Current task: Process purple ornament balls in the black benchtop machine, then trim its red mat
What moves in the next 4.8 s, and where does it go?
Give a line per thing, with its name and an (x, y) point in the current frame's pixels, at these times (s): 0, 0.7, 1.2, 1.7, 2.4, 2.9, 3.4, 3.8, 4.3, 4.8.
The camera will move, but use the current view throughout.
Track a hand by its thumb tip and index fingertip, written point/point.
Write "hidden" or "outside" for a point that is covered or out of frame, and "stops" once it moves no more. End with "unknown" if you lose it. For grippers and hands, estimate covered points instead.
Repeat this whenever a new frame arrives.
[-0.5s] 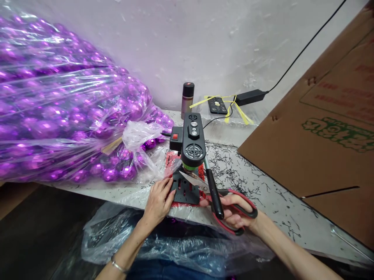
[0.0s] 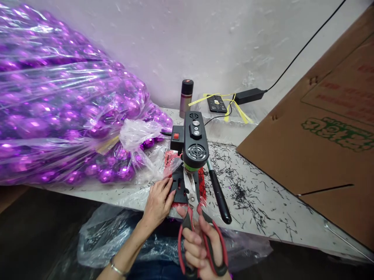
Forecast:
red and black scissors: (195, 218) (220, 202) (195, 217) (220, 205) (192, 218) (218, 203) (188, 217) (234, 235) (224, 197) (214, 178)
right hand: (199, 217)/(176, 211) (218, 204)/(216, 212) (199, 217)/(176, 211) (217, 208)/(219, 217) (195, 217)/(174, 209) (217, 210)/(216, 216) (189, 221)/(169, 211) (225, 244)/(225, 217) (234, 202)/(221, 179) (218, 184)/(205, 167)

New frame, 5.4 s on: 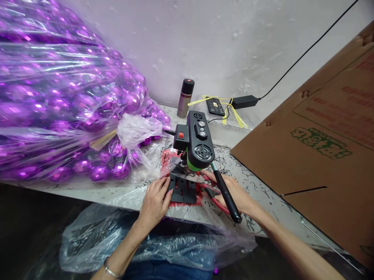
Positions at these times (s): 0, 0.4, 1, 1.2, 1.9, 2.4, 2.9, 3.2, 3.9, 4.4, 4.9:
red and black scissors: (210, 187) (211, 175) (211, 177) (211, 178) (210, 177) (206, 181) (206, 181) (206, 181) (205, 190) (208, 180) (209, 177)
right hand: (211, 193)/(198, 177) (217, 179)/(208, 170) unknown

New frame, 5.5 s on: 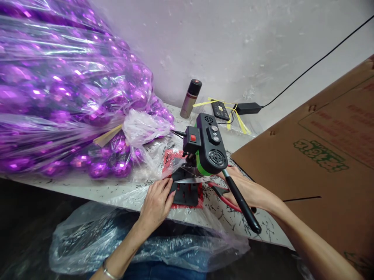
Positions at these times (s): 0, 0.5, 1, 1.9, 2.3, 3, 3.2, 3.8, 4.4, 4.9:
red and black scissors: (214, 182) (211, 184) (209, 193) (209, 195) (212, 180) (211, 189) stops
right hand: (219, 189)/(211, 185) (214, 189)/(209, 186) (211, 201)/(203, 178) (209, 201)/(205, 177) (217, 185)/(209, 183) (213, 195)/(208, 178) (212, 196)/(207, 181) (217, 195)/(206, 175) (214, 192)/(206, 176) (213, 194)/(206, 174)

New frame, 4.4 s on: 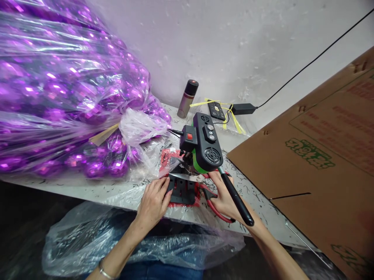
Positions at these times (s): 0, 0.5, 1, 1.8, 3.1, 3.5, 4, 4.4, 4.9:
red and black scissors: (206, 184) (206, 185) (206, 186) (207, 186) (206, 195) (208, 190) (209, 181) (209, 193) (226, 215)
right hand: (210, 190)/(202, 175) (209, 192)/(203, 173) (212, 195)/(203, 173) (209, 193)/(203, 174) (211, 204)/(205, 173) (216, 200)/(205, 171) (222, 189)/(204, 173) (216, 201)/(209, 172) (226, 217)/(224, 196)

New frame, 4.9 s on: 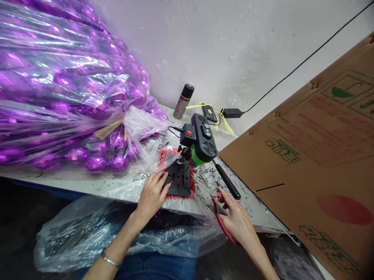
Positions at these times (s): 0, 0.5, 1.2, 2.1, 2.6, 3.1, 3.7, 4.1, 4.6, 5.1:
red and black scissors: (219, 204) (224, 199) (229, 200) (232, 201) (225, 197) (230, 191) (231, 196) stops
left hand: (169, 183)/(170, 174) (184, 168)/(185, 168) unknown
right hand: (218, 206)/(216, 188) (219, 199)/(224, 188) (225, 207)/(227, 189) (227, 208)/(229, 190) (223, 202)/(223, 187) (224, 185)/(219, 178) (189, 169)/(184, 171) (189, 168)/(184, 170) (189, 167)/(186, 171) (188, 168)/(182, 168)

